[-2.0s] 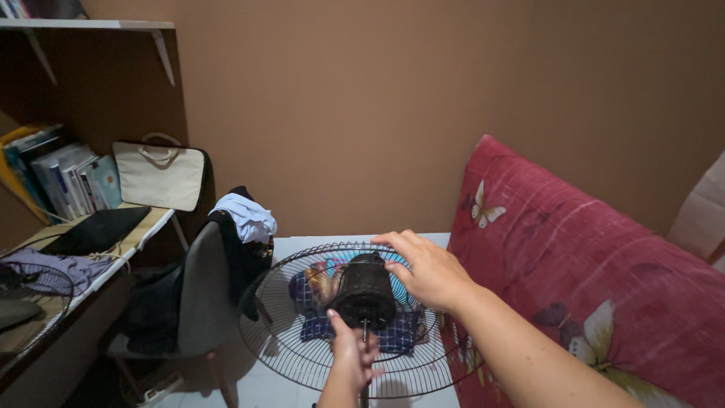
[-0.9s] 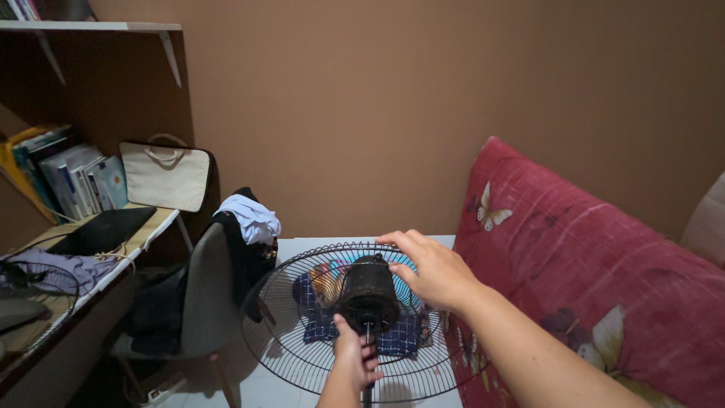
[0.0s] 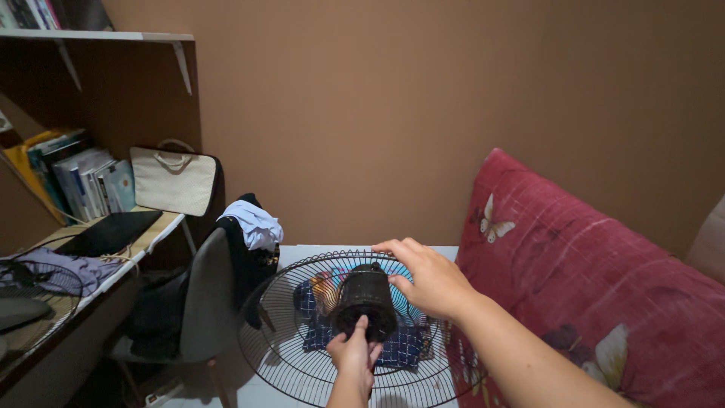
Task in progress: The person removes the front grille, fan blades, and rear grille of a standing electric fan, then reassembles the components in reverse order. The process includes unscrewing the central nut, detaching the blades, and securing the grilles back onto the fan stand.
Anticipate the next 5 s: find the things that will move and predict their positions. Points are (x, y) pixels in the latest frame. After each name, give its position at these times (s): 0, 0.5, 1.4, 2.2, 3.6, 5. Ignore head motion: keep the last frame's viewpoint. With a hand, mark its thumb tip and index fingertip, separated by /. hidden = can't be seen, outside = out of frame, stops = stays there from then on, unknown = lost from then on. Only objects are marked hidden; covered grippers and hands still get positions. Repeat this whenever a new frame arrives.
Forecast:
black wire rear fan grille: (365, 325) (368, 328) (385, 341) (302, 326) stops
black plastic locking nut: (364, 326) (363, 337) (259, 378) outside outside hidden
left hand: (362, 318)/(349, 333) (348, 325)/(362, 333) (233, 362)/(254, 366) outside outside outside
right hand: (389, 281)/(378, 249) (394, 284)/(379, 252) (380, 270)/(381, 257) outside outside outside/(5, 287)

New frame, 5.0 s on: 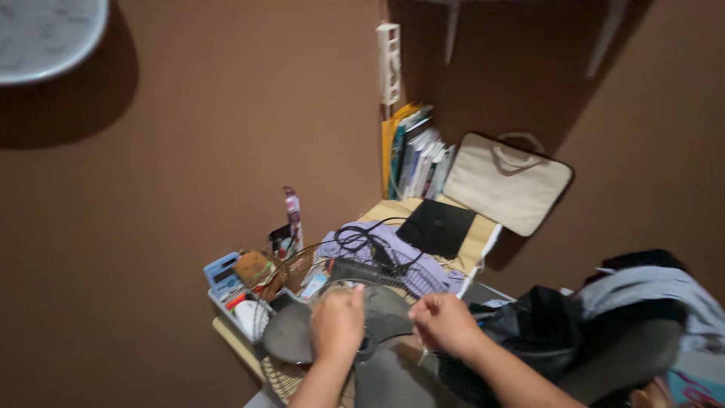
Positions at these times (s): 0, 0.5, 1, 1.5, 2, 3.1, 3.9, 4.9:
left hand: (358, 293)/(353, 312) (624, 274)/(664, 268) unknown
right hand: (410, 313)/(413, 314) outside/(679, 259) unknown

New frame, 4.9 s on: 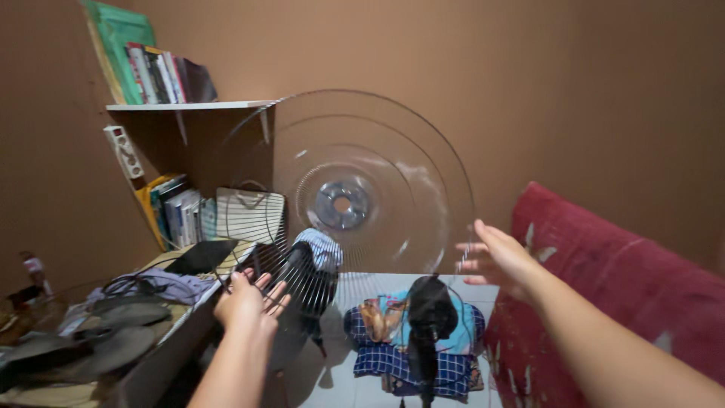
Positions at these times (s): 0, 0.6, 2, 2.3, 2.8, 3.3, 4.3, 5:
black wire rear fan grille: (342, 205) (280, 203) (100, 281) (94, 291) (113, 323) (122, 335) (175, 303) (175, 303)
left hand: (235, 275)/(252, 271) (188, 281)/(198, 278) (18, 310)/(38, 312) (26, 312)/(42, 314) (54, 337)/(58, 345) (58, 357)/(72, 365) (109, 235)/(104, 233) (320, 231)/(324, 230)
right hand: (479, 223)/(473, 228) (392, 229)/(391, 223) (210, 230)/(215, 231) (208, 228)/(215, 228) (212, 242)/(219, 241) (217, 254)/(223, 254) (264, 224)/(266, 221) (444, 235)/(438, 234)

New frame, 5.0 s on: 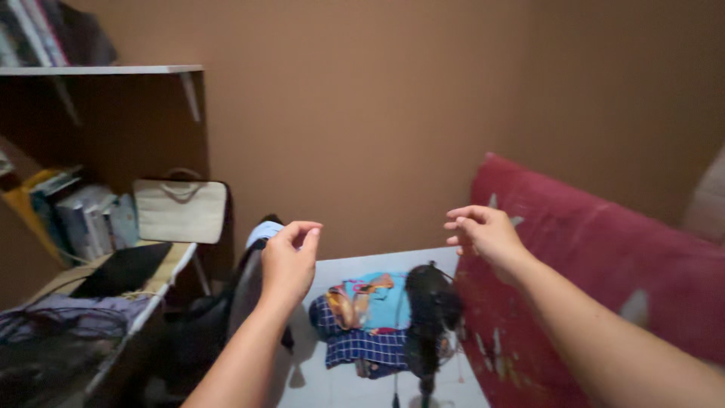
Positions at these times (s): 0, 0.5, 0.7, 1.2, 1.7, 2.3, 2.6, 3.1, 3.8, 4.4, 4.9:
black fan motor on stand: (432, 299) (432, 299) (432, 299) (432, 299) (426, 292) (418, 298) (423, 299) (439, 288) (433, 287) (428, 286) (413, 290)
left hand: (315, 229)/(317, 228) (421, 259)/(413, 266) (422, 256)/(416, 279) (427, 286)/(417, 270) (420, 290)/(421, 275) (432, 277)/(416, 290) (434, 275)/(424, 293) (442, 265)/(441, 277) (430, 263)/(434, 276) (420, 276)/(411, 271) (395, 265)/(393, 259)
right hand: (460, 219)/(450, 218) (553, 252)/(536, 246) (558, 259)/(541, 254) (483, 292)/(478, 263) (457, 322)/(437, 272) (450, 284)/(443, 275) (447, 274)/(442, 279) (450, 269)/(451, 277) (449, 265)/(446, 270) (451, 273)/(455, 270) (459, 258)/(453, 255)

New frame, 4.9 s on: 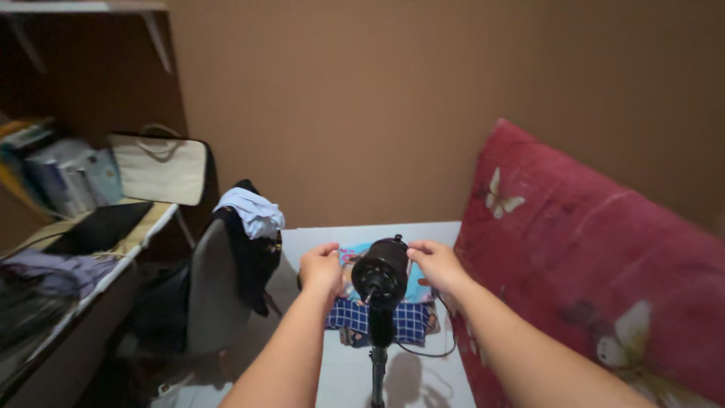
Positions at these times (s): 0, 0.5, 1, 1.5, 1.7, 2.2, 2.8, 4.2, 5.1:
black wire rear fan grille: (23, 312) (23, 312) (23, 312) (23, 312) (23, 312) (23, 312) (23, 312) outside outside
left hand: (336, 255)/(338, 247) (201, 219)/(200, 209) outside unknown
right hand: (409, 251)/(407, 247) (378, 200)/(370, 192) (212, 171)/(199, 161) outside outside outside outside (14, 276)/(17, 273) (185, 176)/(222, 159)

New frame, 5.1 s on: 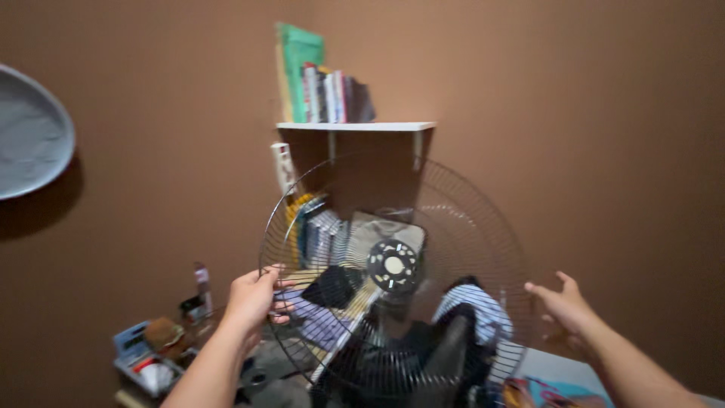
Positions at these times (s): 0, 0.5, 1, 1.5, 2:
black wire rear fan grille: (393, 265) (601, 322) outside outside outside
left hand: (274, 268)/(284, 269) (447, 304)/(453, 296) (556, 368)/(568, 344) (579, 373)/(594, 356) (592, 367)/(608, 363)
right hand: (528, 286)/(557, 274) outside outside outside outside

